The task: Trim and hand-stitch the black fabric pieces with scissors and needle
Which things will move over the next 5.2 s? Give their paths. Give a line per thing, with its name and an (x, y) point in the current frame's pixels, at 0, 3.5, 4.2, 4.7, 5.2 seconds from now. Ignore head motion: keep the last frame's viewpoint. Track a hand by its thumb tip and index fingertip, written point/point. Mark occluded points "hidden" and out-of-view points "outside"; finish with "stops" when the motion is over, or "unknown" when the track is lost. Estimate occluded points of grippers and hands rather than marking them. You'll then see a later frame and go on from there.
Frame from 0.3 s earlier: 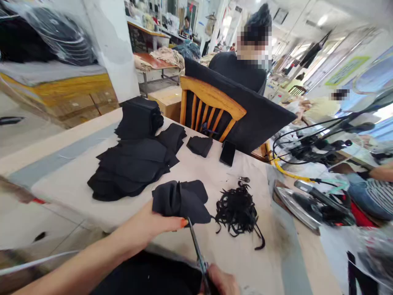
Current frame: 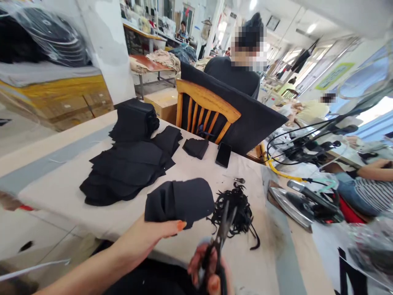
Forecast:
black-handled scissors: (218, 243) hidden hidden hidden (197, 250)
black fabric piece: (178, 202) (166, 221) (165, 222) (162, 219) (161, 220)
left hand: (187, 226)/(187, 224) (185, 208)/(181, 206) (183, 204)/(181, 203) (182, 210)/(178, 211) (179, 222)/(177, 220)

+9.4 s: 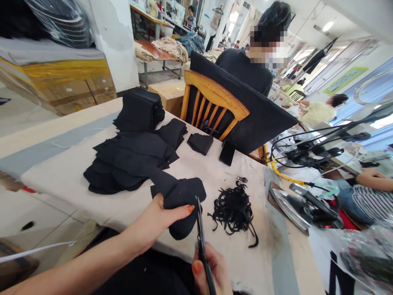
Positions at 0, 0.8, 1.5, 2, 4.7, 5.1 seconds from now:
black-handled scissors: (201, 241) (200, 244) (199, 240) (213, 235) hidden (201, 198)
black fabric piece: (179, 202) (177, 196) (180, 205) (181, 211) (171, 194) (142, 153)
left hand: (197, 206)/(192, 206) (189, 210)/(188, 208) (194, 220)/(190, 218) (197, 210)/(192, 220) (185, 189)/(186, 188) (139, 158)/(137, 150)
right hand: (193, 262)/(195, 272) (190, 268)/(202, 277) (187, 262)/(201, 272) (208, 243)/(194, 251) unknown

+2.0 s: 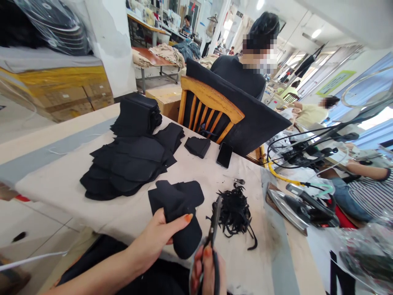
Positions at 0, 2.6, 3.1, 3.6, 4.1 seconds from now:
black-handled scissors: (211, 238) hidden (199, 201) (245, 205) (228, 216)
black fabric piece: (178, 215) (168, 197) (139, 157) (136, 157) (136, 157)
black fabric piece: (187, 193) (187, 193) (187, 193) (176, 201) (189, 232)
left hand: (194, 213)/(189, 223) (182, 192)/(183, 191) (136, 162)/(134, 155) (184, 187)/(184, 181) (185, 216)/(191, 210)

